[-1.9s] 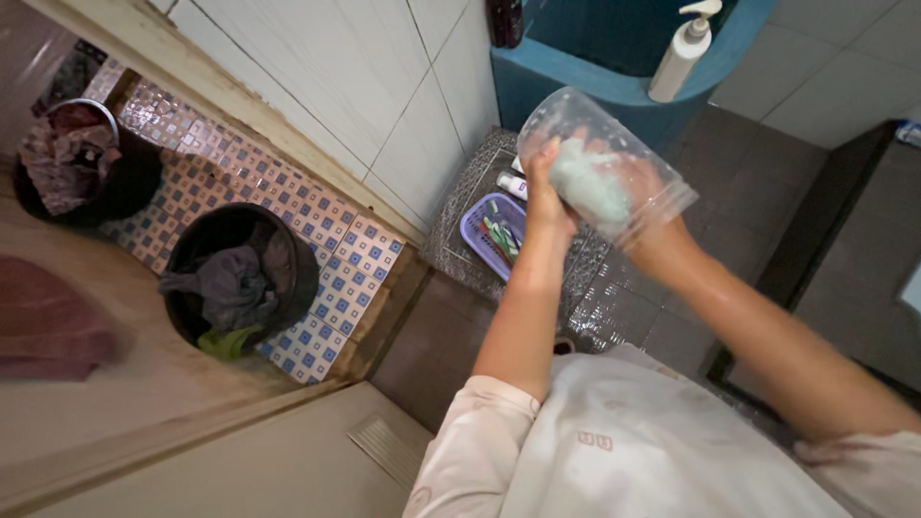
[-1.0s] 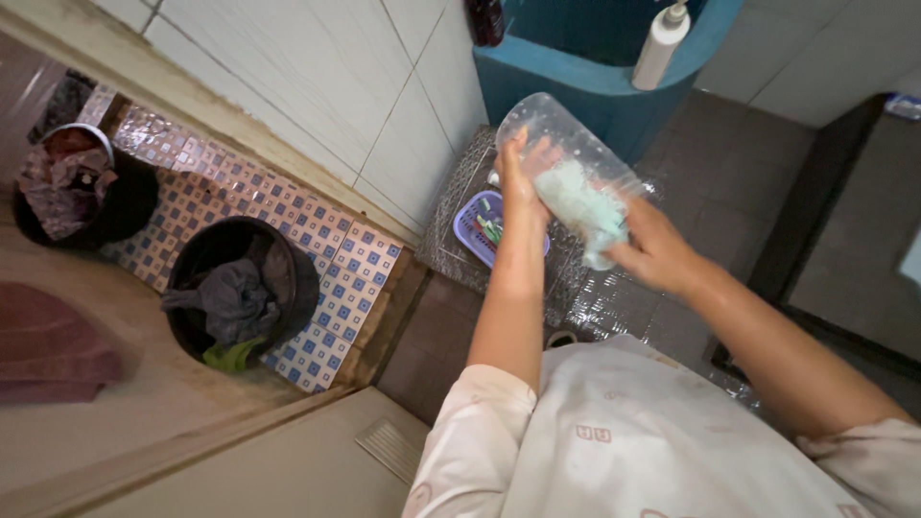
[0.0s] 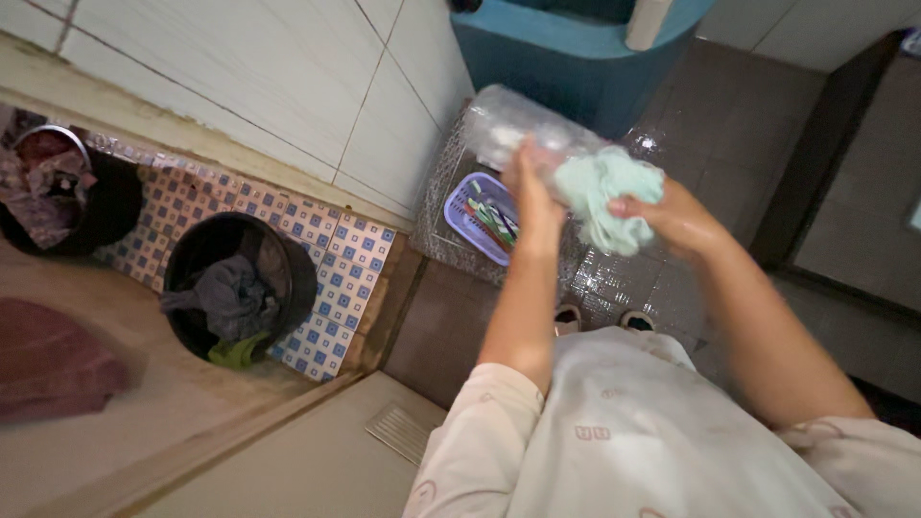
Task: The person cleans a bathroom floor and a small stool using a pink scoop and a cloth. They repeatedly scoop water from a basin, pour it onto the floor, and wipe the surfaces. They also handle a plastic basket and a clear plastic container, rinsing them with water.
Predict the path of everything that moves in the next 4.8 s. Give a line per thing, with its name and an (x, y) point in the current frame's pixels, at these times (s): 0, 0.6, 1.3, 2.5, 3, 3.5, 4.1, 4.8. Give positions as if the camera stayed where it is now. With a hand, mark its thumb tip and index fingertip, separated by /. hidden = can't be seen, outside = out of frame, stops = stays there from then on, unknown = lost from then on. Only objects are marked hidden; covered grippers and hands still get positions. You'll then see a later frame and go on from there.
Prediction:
clear plastic container: (535, 140) (490, 248) (479, 249) (673, 289) (710, 363) (717, 356) (700, 342) (683, 328)
pale green mesh sponge: (609, 197) (520, 193) (449, 194) (449, 194) (449, 194) (449, 194) hidden hidden
pink plastic water scoop: hidden hidden hidden (768, 442) (768, 442) (768, 442) (731, 461) (747, 432)
left hand: (526, 141)/(532, 138) (469, 236)/(484, 249) (447, 243)/(473, 242) (664, 292)/(652, 275) (699, 361)/(705, 351) (714, 348)/(713, 347) (694, 331)/(693, 329) (678, 320)/(685, 306)
right hand: (612, 211)/(613, 182) (528, 197)/(544, 181) (480, 217)/(473, 223) (697, 291)/(700, 282) (765, 389)/(752, 381) (723, 416)/(716, 412) (700, 423)/(695, 424) (702, 423)/(705, 423)

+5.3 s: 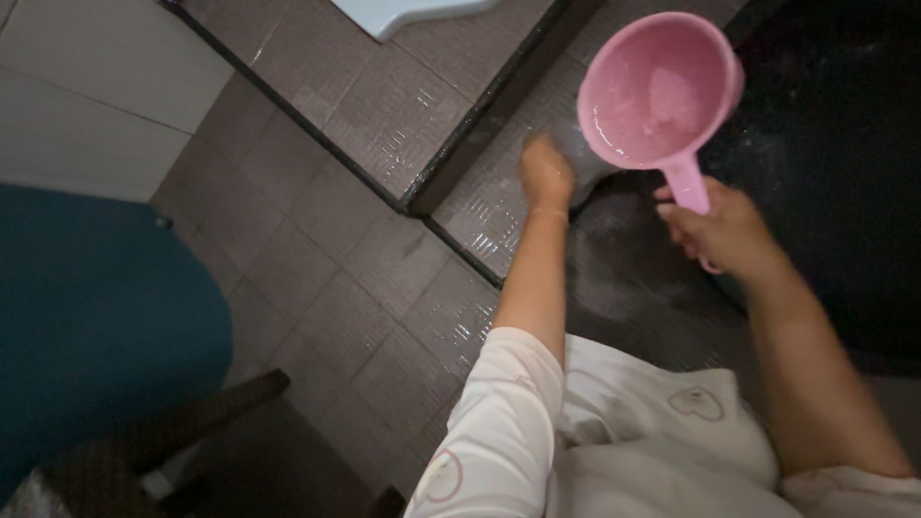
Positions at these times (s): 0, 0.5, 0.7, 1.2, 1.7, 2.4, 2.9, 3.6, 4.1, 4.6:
clear plastic container: (576, 151) (577, 161) (575, 145) (575, 155) (574, 164) (566, 145) (564, 165) (576, 132) (570, 129) (517, 123)
pink plastic water scoop: (661, 92) (668, 80) (672, 78) (677, 78) (748, 79) (683, 86) (621, 90) (841, 75) (798, 141) (782, 49)
left hand: (548, 139)/(552, 128) (558, 156)/(535, 137) (596, 160)/(585, 154) (565, 155)/(571, 149) (514, 171)/(529, 177) (590, 159)/(583, 157) (541, 146)/(538, 114) (548, 128)/(538, 108) (589, 152)/(585, 142) (541, 163)/(547, 165)
right hand: (664, 211)/(664, 195) (656, 195)/(658, 179) (655, 192)/(658, 176) (655, 203)/(661, 182) (705, 189)/(708, 172) (669, 203)/(673, 182) (627, 202)/(640, 175) (773, 180)/(817, 143) (768, 210)/(772, 218) (760, 215)/(752, 210)

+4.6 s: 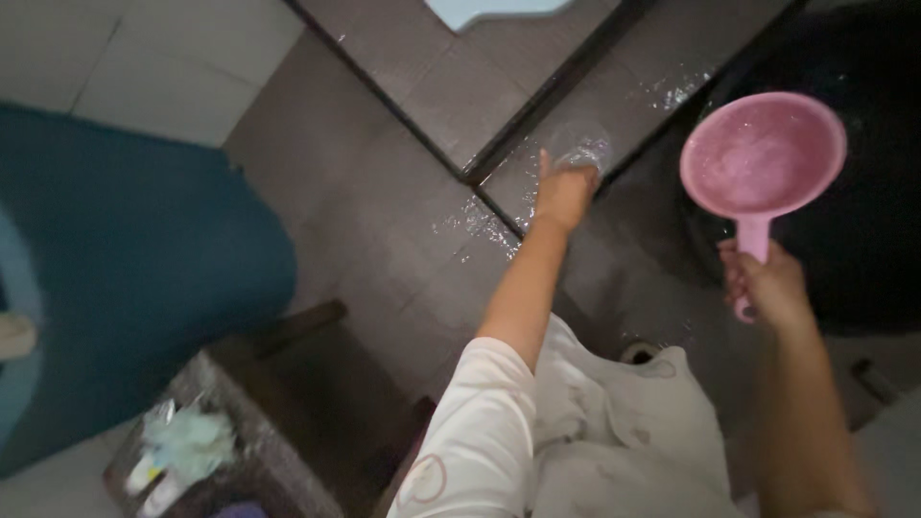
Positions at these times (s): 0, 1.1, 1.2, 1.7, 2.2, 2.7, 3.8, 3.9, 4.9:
clear plastic container: (578, 155) (523, 174) (525, 171) (529, 215) (534, 269) (540, 336) stops
pale green mesh sponge: (190, 440) (190, 440) (190, 440) (190, 440) (190, 440) (190, 440) hidden hidden outside
pink plastic water scoop: (763, 155) (615, 185) (612, 185) (554, 183) (416, 191) (179, 96) outside outside outside
left hand: (588, 183)/(592, 185) (537, 203)/(539, 205) (536, 208)/(538, 212) (522, 202)/(527, 197) (377, 243)/(390, 233) (276, 333)/(300, 315) outside outside outside
right hand: (730, 254)/(728, 249) (624, 280)/(621, 271) (628, 280)/(621, 263) (573, 269)/(576, 263) (445, 224)/(443, 219) (172, 111)/(208, 84) outside outside outside

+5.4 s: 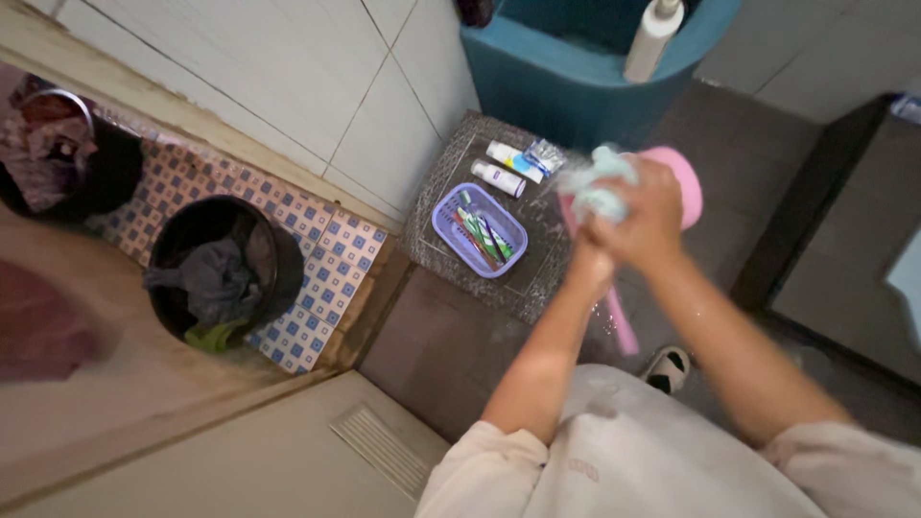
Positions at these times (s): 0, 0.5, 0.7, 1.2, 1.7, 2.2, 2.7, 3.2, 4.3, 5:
pale green mesh sponge: (600, 184) (689, 159) (660, 200) (649, 188) (709, 131) (714, 129) (674, 148) (660, 134) (661, 154) (666, 160)
pink plastic water scoop: (665, 190) (625, 156) (639, 149) (646, 127) (649, 124) (655, 126) (636, 139) (680, 167) (611, 184) (637, 141)
left hand: (613, 221)/(617, 203) (595, 167)/(621, 159) (606, 162)/(632, 160) (610, 139)/(629, 139) (621, 139)/(636, 127) (641, 135)/(649, 127) (647, 144)/(654, 129) (632, 154)/(646, 137) (561, 182)/(586, 169) (561, 159)/(592, 133)
right hand: (610, 192)/(621, 166) (697, 196)/(783, 129) (658, 208)/(709, 152) (666, 223)/(662, 174) (678, 181)/(731, 119) (698, 189)/(752, 86) (685, 215)/(685, 114) (680, 177)/(689, 134) (703, 181)/(698, 145) (666, 188)/(688, 145)

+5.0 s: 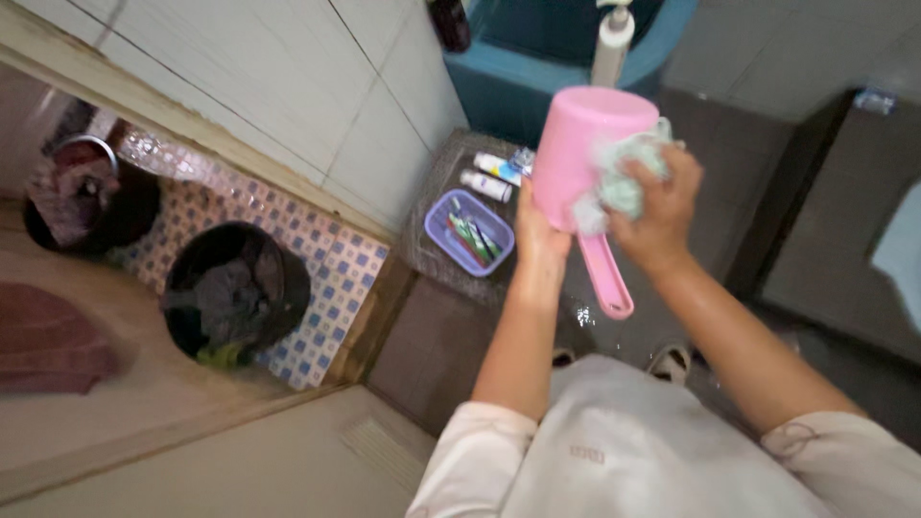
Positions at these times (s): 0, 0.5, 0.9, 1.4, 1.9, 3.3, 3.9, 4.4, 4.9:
pale green mesh sponge: (625, 176) (635, 168) (643, 144) (636, 138) (612, 197) (637, 122) (668, 114) (657, 107) (653, 98)
pink plastic water scoop: (593, 155) (592, 137) (578, 133) (578, 148) (574, 123) (598, 136) (593, 143) (589, 153) (616, 165)
left hand: (526, 170)/(554, 148) (522, 157)/(541, 143) (581, 152)/(600, 145) (534, 171)/(556, 155) (530, 162)/(552, 147) (616, 227)/(602, 204) (598, 226)/(580, 202) (601, 234)/(579, 216) (609, 249)/(594, 225)
right hand: (614, 196)/(629, 157) (619, 190)/(665, 130) (615, 161)/(663, 122) (624, 165)/(638, 121) (651, 159)/(617, 155) (635, 129)/(638, 98) (644, 141)/(683, 91) (643, 137)/(672, 86) (648, 123)/(658, 78)

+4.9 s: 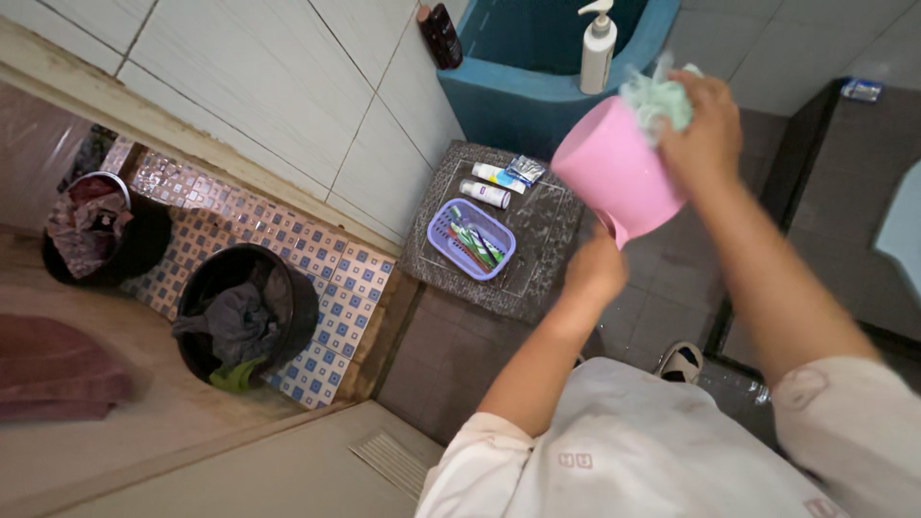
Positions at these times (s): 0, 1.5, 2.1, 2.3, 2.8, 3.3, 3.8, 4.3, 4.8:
pale green mesh sponge: (659, 101) (745, 73) (637, 191) (618, 214) (608, 202) (616, 193) (581, 207) (597, 215) (581, 194)
pink plastic water scoop: (622, 168) (663, 182) (662, 161) (638, 158) (641, 155) (606, 144) (611, 136) (632, 143) (626, 160)
left hand: (613, 252)/(599, 229) (633, 257)/(637, 243) (636, 245)/(630, 237) (618, 247)/(609, 236) (612, 241)/(606, 230) (581, 238)/(579, 232) (579, 225)/(579, 206) (589, 240)/(589, 237) (611, 242)/(603, 241)
right hand: (653, 125)/(664, 81) (747, 108)/(805, 47) (603, 214)/(629, 164) (627, 231)/(620, 191) (614, 215)/(612, 174) (619, 207)/(595, 191) (595, 226)/(562, 214) (612, 211)/(584, 191) (569, 210)/(570, 170)

